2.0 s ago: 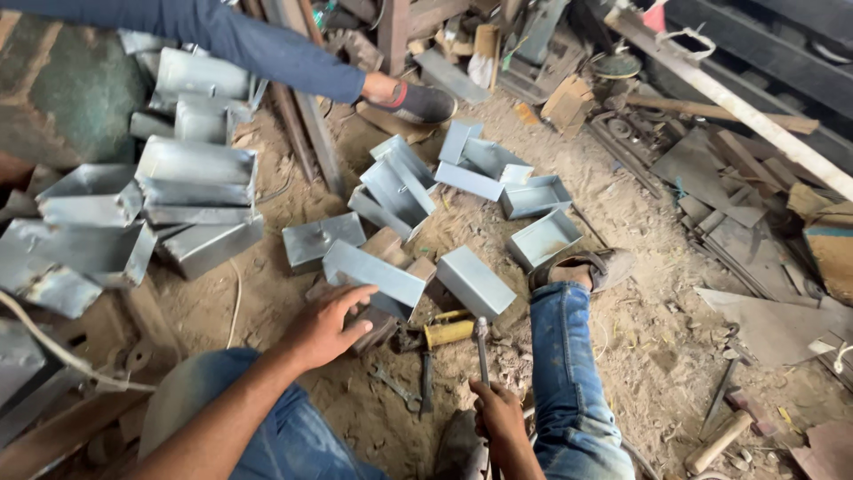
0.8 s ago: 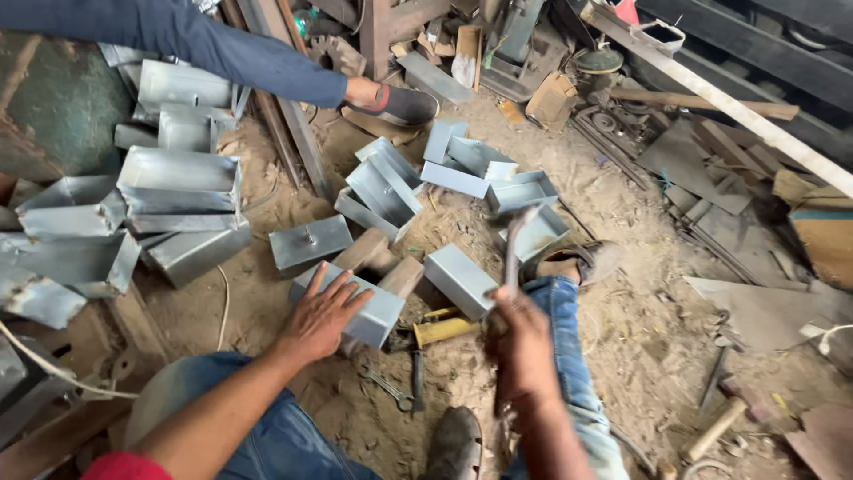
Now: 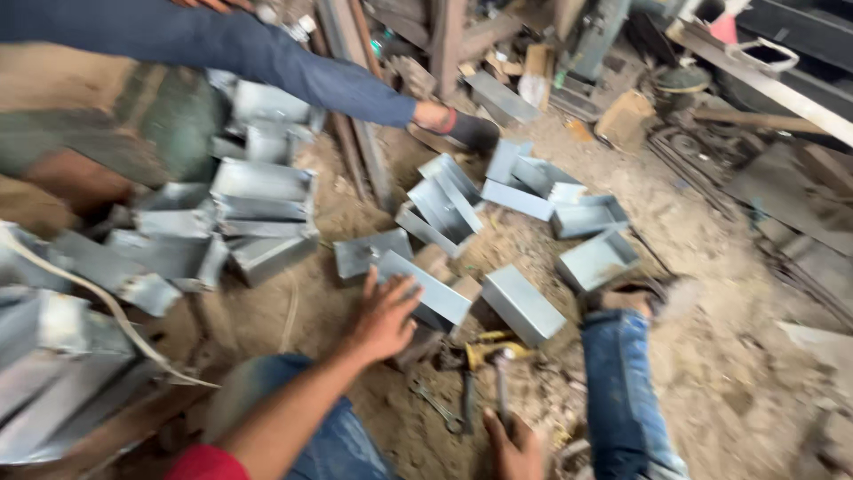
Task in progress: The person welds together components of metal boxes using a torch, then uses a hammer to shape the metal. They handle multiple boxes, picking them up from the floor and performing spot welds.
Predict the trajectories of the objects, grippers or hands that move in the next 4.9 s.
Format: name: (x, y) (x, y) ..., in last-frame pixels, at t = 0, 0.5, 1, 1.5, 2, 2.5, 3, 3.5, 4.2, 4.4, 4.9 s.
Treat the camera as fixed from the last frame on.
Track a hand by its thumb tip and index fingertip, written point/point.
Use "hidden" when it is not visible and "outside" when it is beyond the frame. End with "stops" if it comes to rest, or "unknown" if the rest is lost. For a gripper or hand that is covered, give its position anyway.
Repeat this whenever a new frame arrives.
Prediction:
open rectangular sheet-metal box: (422, 289) (417, 295) (412, 297) (409, 298) (412, 292) (427, 299) (411, 300) (391, 287) stops
small metal-handled hammer: (503, 393) (532, 371) (475, 349) (467, 351) (491, 422) (489, 422) (486, 438) (486, 438) (486, 438) (486, 438) hidden
yellow and black welding electrode holder: hidden hidden hidden hidden hidden hidden outside outside outside (611, 362) (467, 372)
left hand: (411, 321)/(418, 289) (435, 265)/(426, 269) (433, 268)/(424, 273) (430, 269)/(420, 274) (437, 291)/(434, 263) (422, 293)/(446, 269) (401, 298)/(419, 279) (405, 334)/(417, 278) (383, 334)/(392, 291) (378, 337)/(391, 294) (370, 341)/(397, 303)
right hand: (490, 415)/(494, 425) (527, 377)/(506, 398) (480, 355)/(471, 377) (478, 359)/(468, 381) (476, 417)/(491, 426) (478, 428)/(497, 427) outside outside outside (641, 406)/(612, 340) (440, 392)/(468, 377)

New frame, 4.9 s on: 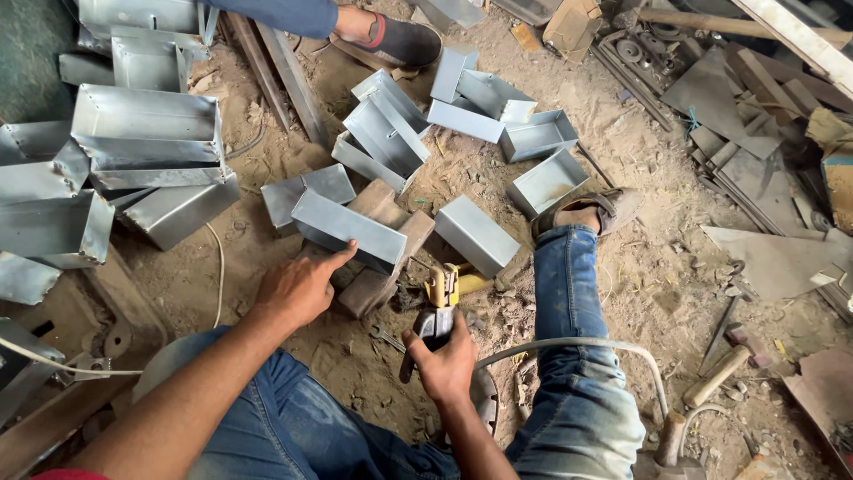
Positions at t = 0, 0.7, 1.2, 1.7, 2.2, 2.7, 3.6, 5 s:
yellow and black welding electrode holder: (437, 315) (431, 309) (455, 321) (452, 322) (452, 314) (444, 307) (432, 313) (434, 310)
left hand: (327, 289)/(355, 245) (321, 285)/(349, 239) outside/(82, 323) (269, 304)/(274, 296) (341, 314)/(339, 302) (337, 310)/(334, 288) (310, 275)/(338, 225) (324, 259)/(334, 227)

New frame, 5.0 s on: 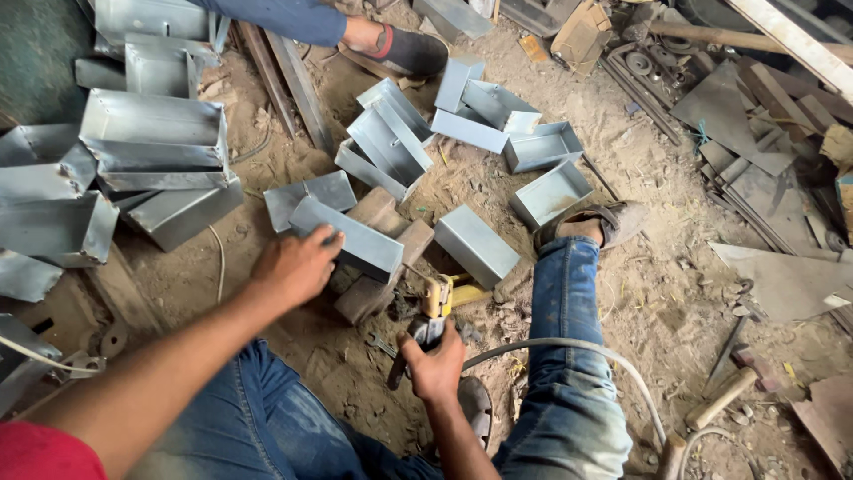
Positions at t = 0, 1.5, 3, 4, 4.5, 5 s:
left hand: (325, 269)/(335, 238) (344, 257)/(333, 245) stops
right hand: (405, 339)/(420, 330) (402, 341)/(421, 321) (400, 344)/(419, 333) (397, 342)/(413, 333) (395, 342)/(410, 337) (398, 352)/(417, 355)

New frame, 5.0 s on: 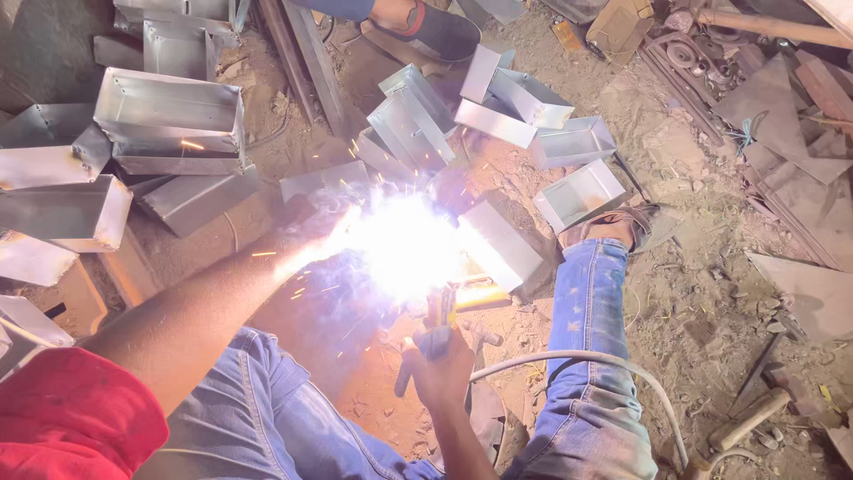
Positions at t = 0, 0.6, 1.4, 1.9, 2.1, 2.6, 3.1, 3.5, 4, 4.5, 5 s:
yellow and black welding electrode holder: (436, 329) (447, 326) (437, 328) (442, 327) (443, 327) (437, 328) (455, 329) (454, 323) (454, 318) (447, 320) (447, 325)
left hand: (356, 245)/(344, 231) (357, 247)/(345, 230) (356, 247)/(343, 235) (357, 248)/(343, 236) (357, 247)/(343, 234) (357, 247)/(343, 235) (361, 248)/(345, 233) (357, 248)/(344, 235) (392, 301)/(378, 282) (417, 382)/(407, 362) (409, 381)/(418, 357)
right hand: (408, 351)/(428, 356) (413, 336)/(432, 331) (407, 344)/(427, 334) (406, 348)/(427, 336) (412, 341)/(432, 335) (407, 346)/(426, 339) (420, 336)/(439, 329) (423, 334)/(440, 326) (422, 329)/(439, 323) (418, 329)/(434, 327) (419, 333)/(435, 333)

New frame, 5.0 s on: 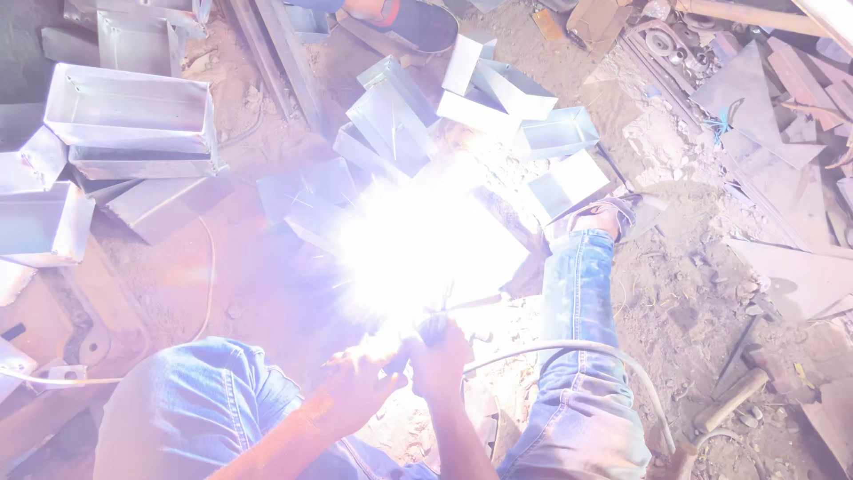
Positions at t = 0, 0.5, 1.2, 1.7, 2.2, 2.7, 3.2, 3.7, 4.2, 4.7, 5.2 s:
open rectangular sheet-metal box: (340, 237) (340, 237) (340, 237) (340, 237) (340, 237) (340, 237) (340, 237) (340, 237) (340, 237) (347, 230) (366, 233)
yellow and black welding electrode holder: (432, 320) (446, 318) (439, 310) (440, 311) (446, 313) (440, 312) (439, 313) (452, 317) (458, 321) (475, 319) (486, 318)
left hand: (395, 379)/(403, 354) (407, 378)/(395, 363) (408, 373)/(393, 360) (407, 377)/(396, 362) (406, 377)/(401, 354) (407, 379)/(395, 365) (407, 380)/(396, 368) (412, 382)/(405, 363) (423, 382)/(414, 357) (322, 251)/(343, 215) (357, 193)/(358, 196)
right hand: (404, 329)/(420, 328) (416, 325)/(432, 315) (411, 319)/(424, 312) (411, 320)/(424, 307) (420, 320)/(433, 313) (412, 322)/(425, 318) (411, 321)/(423, 312) (420, 326)/(434, 321) (432, 328)/(444, 319) (442, 323)/(455, 320) (452, 321)/(464, 319)

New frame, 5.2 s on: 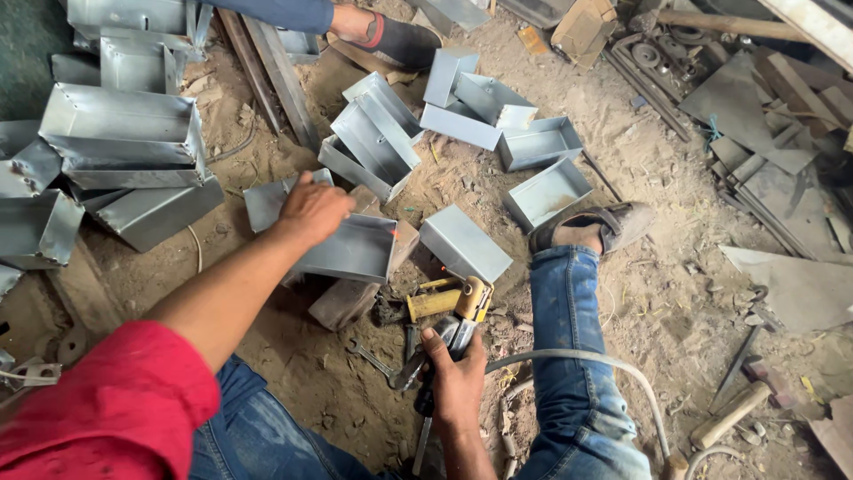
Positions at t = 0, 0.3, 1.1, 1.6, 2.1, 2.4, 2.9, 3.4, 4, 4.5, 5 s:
open rectangular sheet-metal box: (344, 248) (334, 249) (321, 268) (331, 258) (318, 255) stops
yellow and black welding electrode holder: (461, 329) (453, 326) (439, 326) (433, 329) (427, 330) (426, 331) (428, 333) (427, 332) (429, 334) (433, 336) (417, 340)
left hand: (341, 210)/(342, 213) (345, 292)/(346, 271) (324, 278)/(331, 236) (309, 258)/(339, 219) (375, 398)/(363, 344) (390, 398)/(372, 386) (389, 399)/(381, 375) (386, 395)/(380, 373) (385, 398)/(384, 386) (387, 403)/(377, 384) (386, 408)/(372, 399)
right hand: (426, 332)/(441, 331) (418, 330)/(435, 330) (404, 336)/(423, 327) (397, 343)/(421, 329) (401, 336)/(416, 330) (404, 335)/(417, 336) (404, 338)/(417, 337) (403, 336)/(415, 335) (406, 336)/(417, 337) (406, 345)/(419, 341) (395, 349)/(410, 343)

